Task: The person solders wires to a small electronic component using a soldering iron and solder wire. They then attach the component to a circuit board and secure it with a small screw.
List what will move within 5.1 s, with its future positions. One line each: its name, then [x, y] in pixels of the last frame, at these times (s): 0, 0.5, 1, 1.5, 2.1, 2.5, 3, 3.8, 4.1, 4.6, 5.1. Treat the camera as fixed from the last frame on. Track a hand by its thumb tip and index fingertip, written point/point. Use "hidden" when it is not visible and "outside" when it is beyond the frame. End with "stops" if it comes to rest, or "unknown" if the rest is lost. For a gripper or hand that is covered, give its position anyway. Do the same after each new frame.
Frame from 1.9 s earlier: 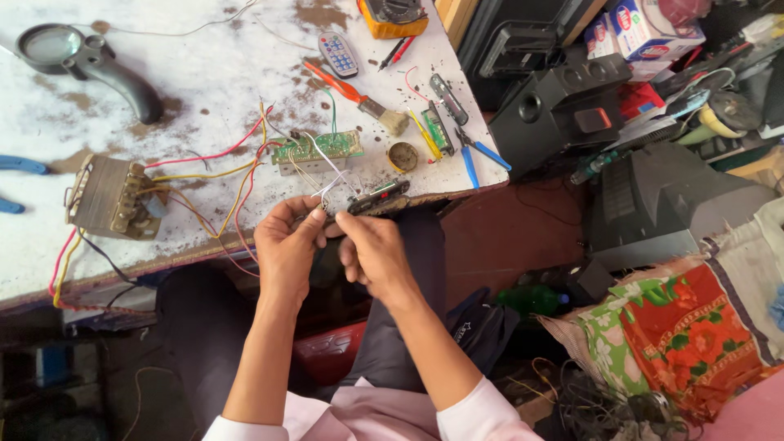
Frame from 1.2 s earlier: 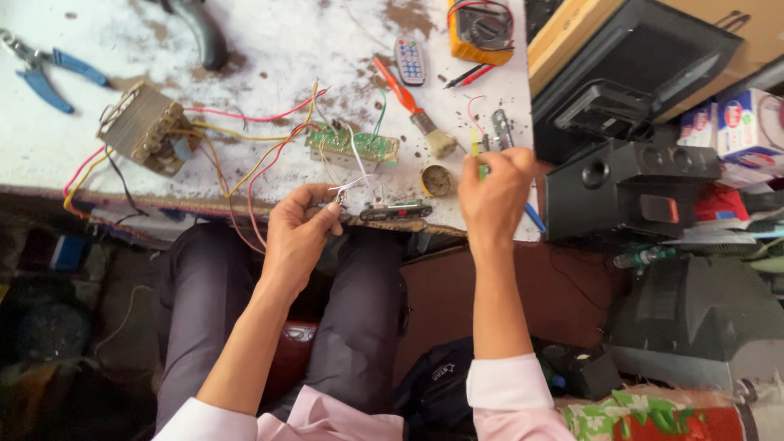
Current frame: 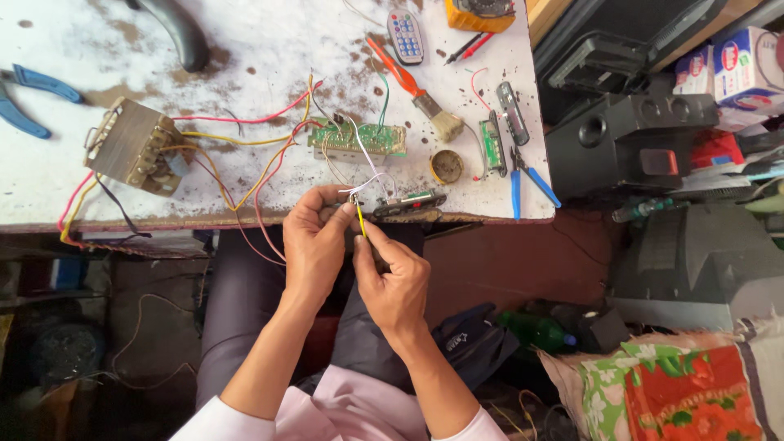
yellow soldering iron: hidden hidden hidden hidden hidden outside outside [500, 320] [505, 312] [512, 301] [453, 275]
small potentiometer with white wires: [353, 198] [355, 205] [355, 209] [349, 209] [336, 188] [336, 188] [336, 188] [336, 188] [341, 183] [342, 184] [347, 192]
thin yellow tweezers: [361, 220] [362, 226] [395, 228] [499, 140] [507, 133] stops
left hand: [350, 207]/[351, 195] [354, 212]/[355, 201] [353, 215]/[355, 203] [347, 216]/[348, 204] [344, 238]/[316, 192] outside outside [347, 265]/[328, 240] [356, 207]/[337, 184] [355, 189]/[345, 186] [345, 194]/[348, 192]
right hand: [361, 239]/[361, 216] [360, 244]/[364, 222] [394, 247]/[393, 231] [504, 138]/[518, 132] [460, 183]/[460, 175] [519, 189]/[506, 193] [435, 211]/[435, 208] [504, 348]/[501, 331] [619, 416]/[595, 400] [550, 322]/[532, 288] [466, 298]/[465, 276]

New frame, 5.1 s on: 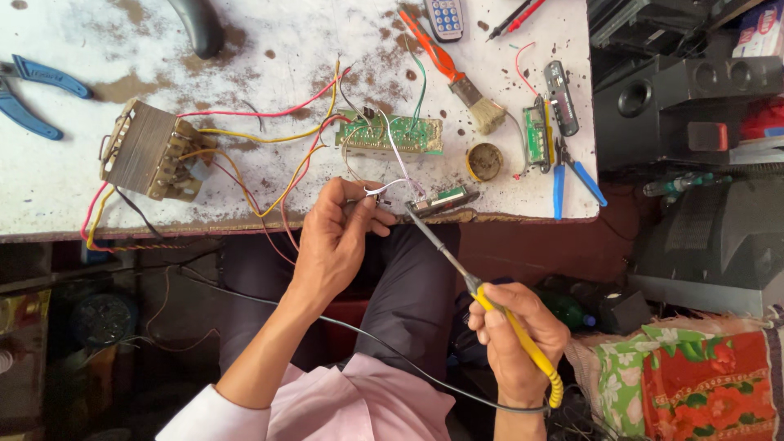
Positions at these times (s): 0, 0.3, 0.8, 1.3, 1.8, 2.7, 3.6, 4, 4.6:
yellow soldering iron: [483, 295] [475, 288] [465, 279] [467, 277] [469, 274] [468, 272] [478, 277] [481, 282] [471, 284]
left hand: [370, 199]/[374, 197] [370, 203]/[370, 203] [370, 203]/[372, 201] [371, 202]/[372, 203] [371, 202]/[371, 202] [372, 206]/[359, 192] [362, 191]/[376, 180] [352, 189]/[361, 186] [358, 197]/[357, 189]
right hand: [493, 313]/[493, 291] [481, 307]/[481, 283] [475, 295]/[471, 273] [478, 292]/[473, 269] [486, 287]/[477, 265] [486, 277]/[473, 259] [499, 285]/[485, 266] [500, 291]/[490, 270] [482, 300]/[479, 277]

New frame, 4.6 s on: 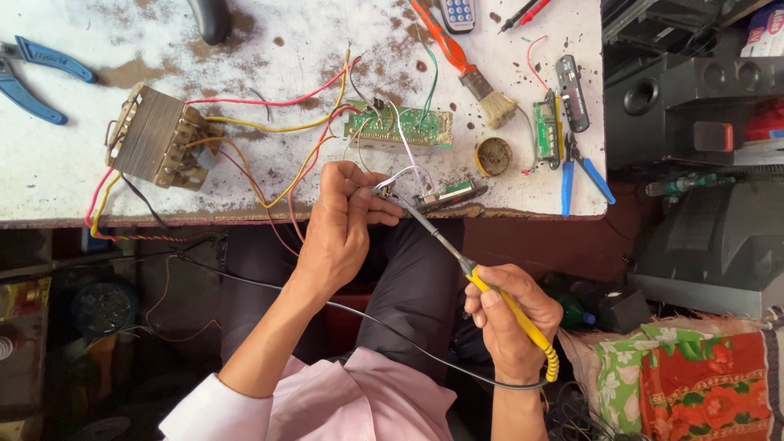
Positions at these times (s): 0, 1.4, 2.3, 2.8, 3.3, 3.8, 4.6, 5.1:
yellow soldering iron: [479, 278] [484, 279] [484, 279] [484, 279] [484, 279] [484, 279] [482, 279] [494, 284]
right hand: [488, 294]/[486, 272] [496, 295]/[494, 271] [498, 297]/[495, 271] [497, 297]/[495, 272] [498, 298]/[495, 272] [497, 296]/[493, 272] [496, 297]/[493, 272] [510, 301]/[507, 273]

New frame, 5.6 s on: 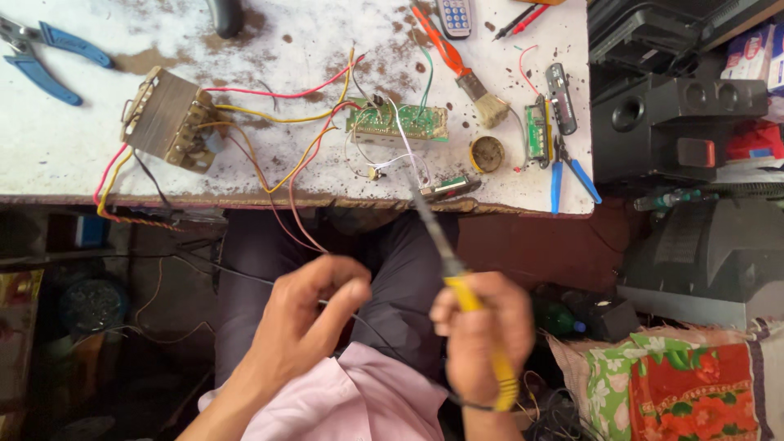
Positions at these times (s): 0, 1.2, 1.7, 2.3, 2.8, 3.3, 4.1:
yellow soldering iron: [462, 290] hidden hidden hidden hidden hidden outside
right hand: [473, 310]/[467, 282] [294, 318]/[285, 297] [354, 297]/[351, 280] [446, 209]/[450, 195] [399, 199]/[408, 177] [383, 176]/[390, 169] [407, 153]/[416, 147]

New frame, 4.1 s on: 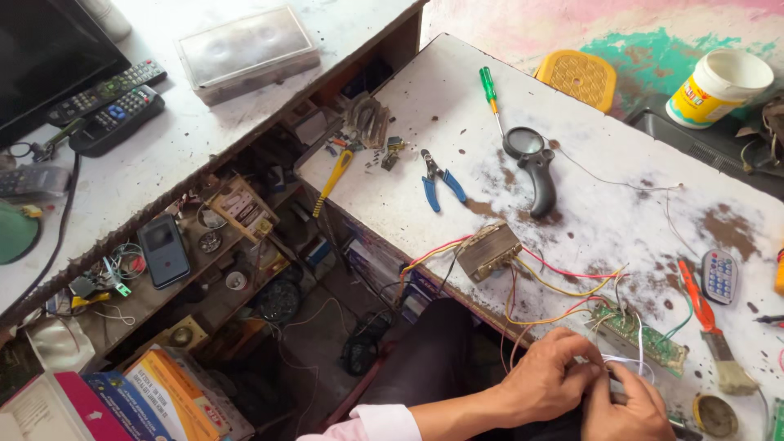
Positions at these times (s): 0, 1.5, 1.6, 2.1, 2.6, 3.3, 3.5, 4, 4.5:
left hand: [591, 371]/[594, 364] [580, 375]/[583, 368] [578, 372]/[581, 365] [580, 375]/[582, 371] [586, 381]/[586, 377] [588, 386]/[598, 380] [591, 384]/[601, 380] [589, 383]/[592, 379] [592, 380]/[591, 376]
right hand: [598, 367]/[610, 368] [618, 386]/[620, 378] [625, 388]/[625, 380] [613, 387]/[614, 379] [618, 388]/[625, 389] [613, 392]/[624, 391] [616, 399]/[625, 395] [625, 392]/[630, 388] [619, 388]/[623, 385]

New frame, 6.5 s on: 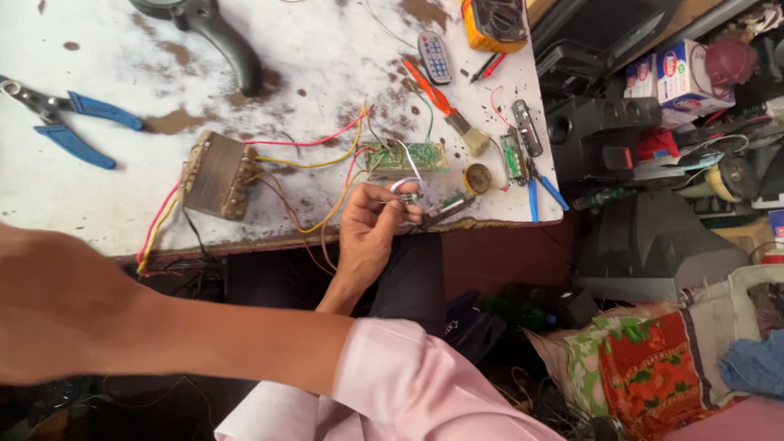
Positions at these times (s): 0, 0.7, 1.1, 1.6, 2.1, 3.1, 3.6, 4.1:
yellow soldering iron: hidden [549, 265] [486, 261] [481, 258] [479, 257] [550, 238] [550, 232] [451, 180]
left hand: [401, 191]/[398, 189] [390, 202]/[387, 199] [388, 203]/[386, 200] [388, 203]/[387, 200] [389, 203]/[387, 200] [389, 203]/[387, 201] [391, 202]/[391, 201] [402, 215]/[398, 184]

